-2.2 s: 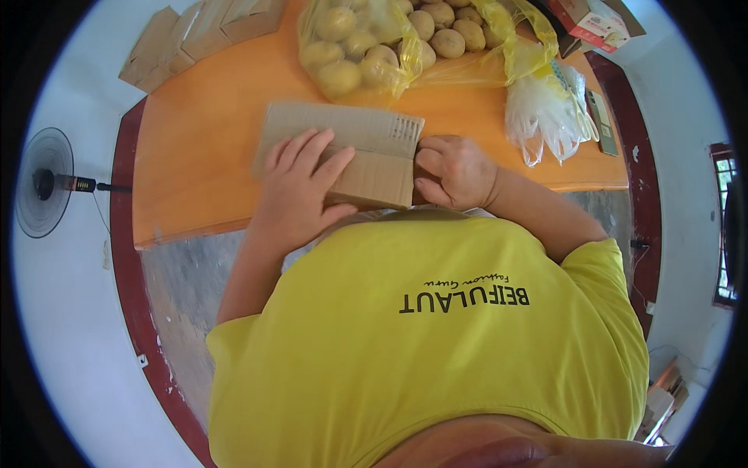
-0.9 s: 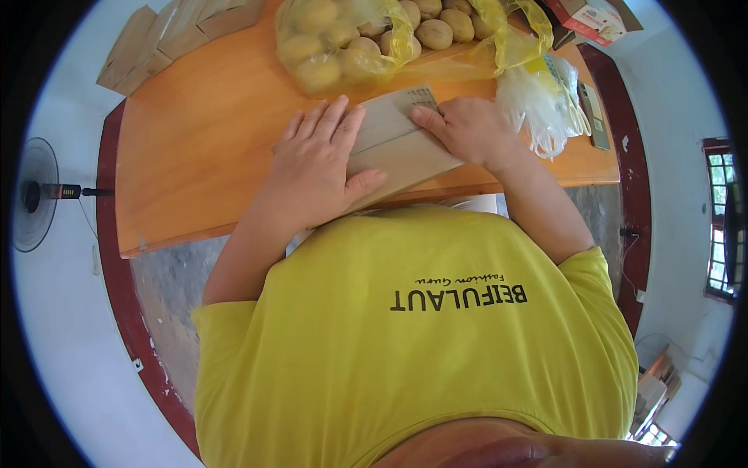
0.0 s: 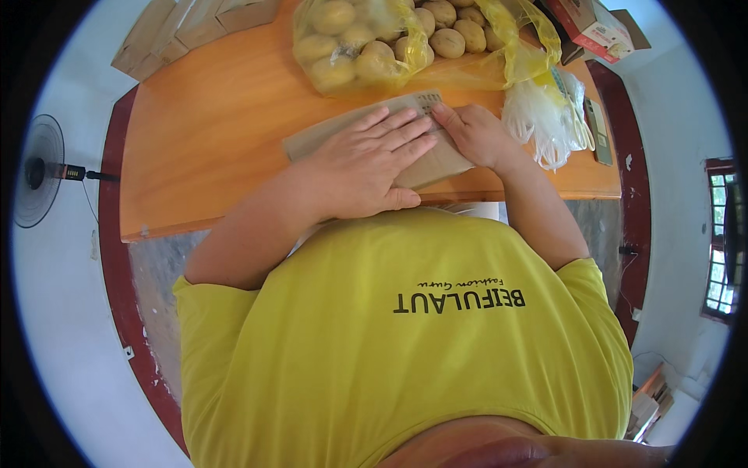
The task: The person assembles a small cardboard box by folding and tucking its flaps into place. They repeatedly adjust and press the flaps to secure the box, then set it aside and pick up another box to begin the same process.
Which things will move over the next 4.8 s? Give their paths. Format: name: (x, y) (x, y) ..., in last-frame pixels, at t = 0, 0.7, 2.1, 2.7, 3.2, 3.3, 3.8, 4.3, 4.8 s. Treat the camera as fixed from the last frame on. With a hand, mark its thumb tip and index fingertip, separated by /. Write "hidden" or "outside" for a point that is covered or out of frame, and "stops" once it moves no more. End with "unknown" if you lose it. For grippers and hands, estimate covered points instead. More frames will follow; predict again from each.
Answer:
left hand: (413, 197)/(427, 136) (325, 221)/(319, 174) (401, 209)/(428, 141) (381, 199)/(407, 147) (328, 221)/(329, 184) (326, 221)/(326, 183) (338, 191)/(334, 169) (356, 170)/(350, 121) (320, 164)/(313, 141)
right hand: (433, 108)/(443, 133) (434, 108)/(458, 137) (431, 107)/(435, 130) (429, 107)/(436, 132) (433, 106)/(437, 131) (434, 107)/(441, 133) (422, 111)/(463, 136) (430, 110)/(442, 134) (429, 111)/(437, 133)

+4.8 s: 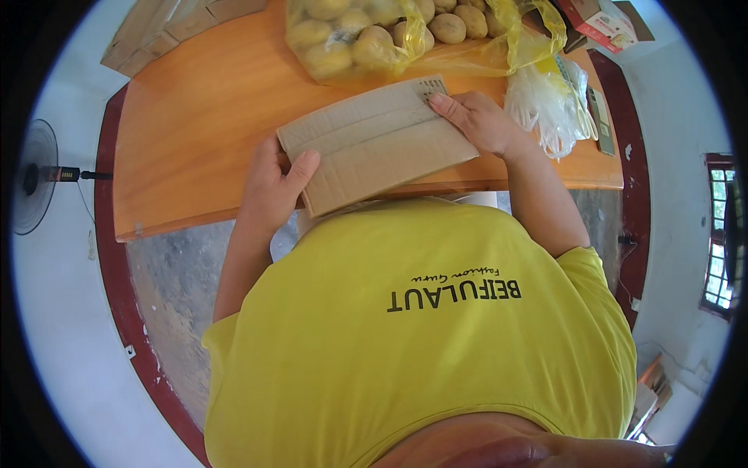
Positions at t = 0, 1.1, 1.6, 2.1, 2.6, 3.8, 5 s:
small brown cardboard box: (376, 143) (382, 118) (383, 116) (383, 116) (375, 116) (397, 172) (376, 114)
left hand: (316, 154)/(309, 130) (343, 166)/(314, 94) (375, 154)/(364, 76) (406, 147)/(431, 64) (401, 136)/(430, 65) (333, 236)/(315, 148) (311, 140)/(292, 104)
right hand: (430, 98)/(437, 121) (441, 142)/(454, 125) (438, 142)/(449, 122) (439, 141)/(452, 126) (440, 152)/(450, 118) (461, 166)/(461, 148) (449, 125)/(437, 104)

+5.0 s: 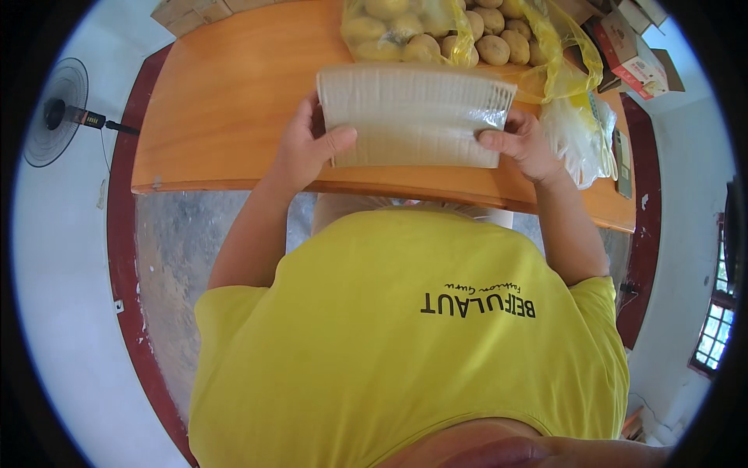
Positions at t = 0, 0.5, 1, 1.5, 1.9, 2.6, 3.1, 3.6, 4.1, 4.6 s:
small brown cardboard box: (414, 117) (422, 133) (420, 109) (425, 124) (431, 126) (425, 119) (427, 114) (413, 110) (416, 131) (417, 134)
left hand: (349, 128)/(335, 93) (316, 109)/(344, 116) (333, 110)/(327, 76) (311, 125)/(330, 85) (356, 171)/(341, 90) (356, 141)/(335, 91) (397, 129)/(378, 62) (468, 165)/(503, 113) (431, 172)/(456, 113) (370, 145)/(371, 101)
right hand: (480, 139)/(471, 118) (493, 99)/(478, 121) (487, 81)/(473, 114) (502, 100)/(486, 116) (518, 119)/(490, 124) (507, 111)/(480, 120) (492, 87)/(473, 117) (491, 84)/(466, 106) (478, 125)/(470, 141) (479, 124)/(484, 158)

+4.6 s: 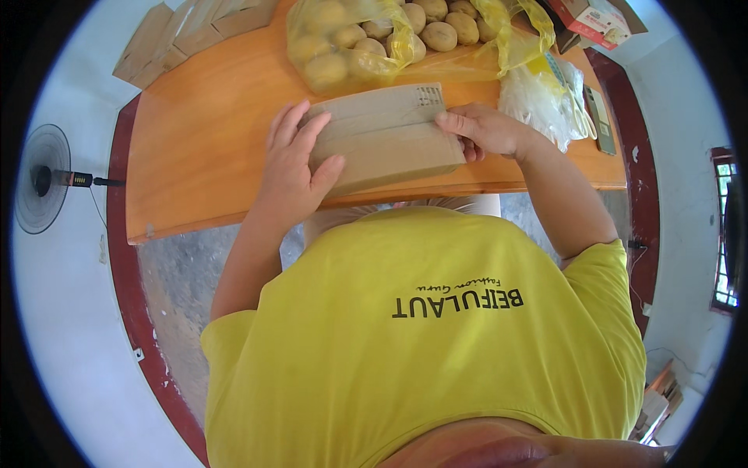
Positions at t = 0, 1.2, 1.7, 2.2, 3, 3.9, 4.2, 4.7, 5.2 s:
small brown cardboard box: (376, 138) (376, 136) (377, 136) (374, 137) (351, 136) (348, 135) stops
left hand: (332, 159)/(324, 116) (395, 154)/(425, 129) (405, 148)/(442, 126) (432, 161)/(443, 133) (401, 179)/(415, 145) (420, 191)/(414, 171) (423, 191)/(417, 169) (421, 191)/(415, 171) (424, 195)/(417, 175)
right hand: (435, 114)/(452, 147) (436, 122)/(433, 127) (444, 123)/(439, 123) (441, 121)/(438, 121) (422, 125)/(401, 102) (411, 123)/(403, 106) (403, 125)/(401, 106) (408, 125)/(401, 107) (407, 128)/(404, 112)

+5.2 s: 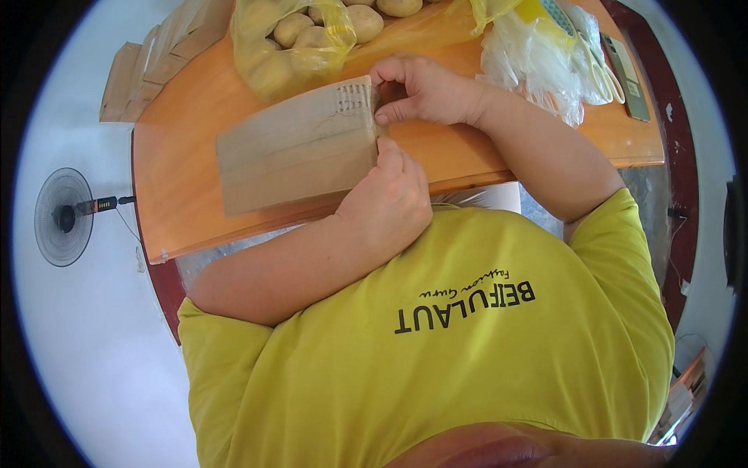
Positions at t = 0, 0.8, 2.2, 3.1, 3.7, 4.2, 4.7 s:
left hand: (402, 197)/(393, 174) (400, 203)/(392, 173) (373, 183)/(376, 157) (370, 194)/(378, 143) (368, 187)/(383, 149) (371, 181)/(378, 152) (372, 177)/(374, 157)
right hand: (376, 119)/(371, 99) (377, 118)/(369, 93) (376, 129)/(370, 91) (379, 130)/(371, 89) stops

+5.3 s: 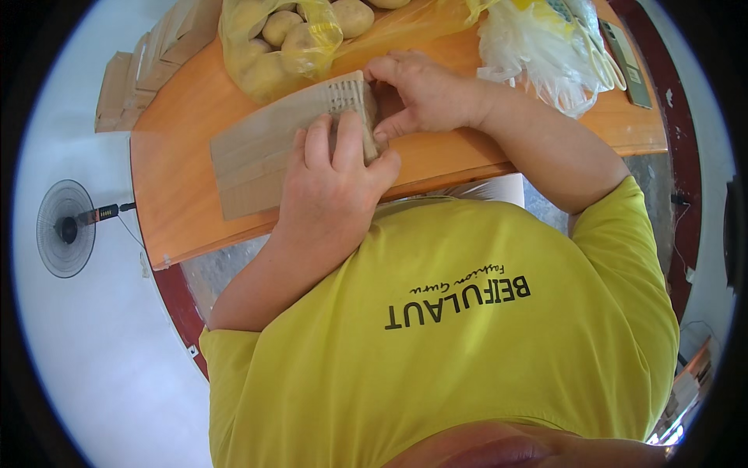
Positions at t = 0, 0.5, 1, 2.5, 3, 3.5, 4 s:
left hand: (372, 175)/(377, 159) (372, 173)/(381, 160) (373, 171)/(380, 158) (312, 206)/(283, 113) (375, 197)/(371, 130) (380, 180)/(376, 143) (377, 178)/(376, 154)
right hand: (379, 138)/(363, 84) (379, 141)/(367, 83) (382, 141)/(363, 82) (395, 143)/(367, 85) (405, 137)/(366, 85) (369, 122)/(364, 89) (372, 112)/(370, 89)

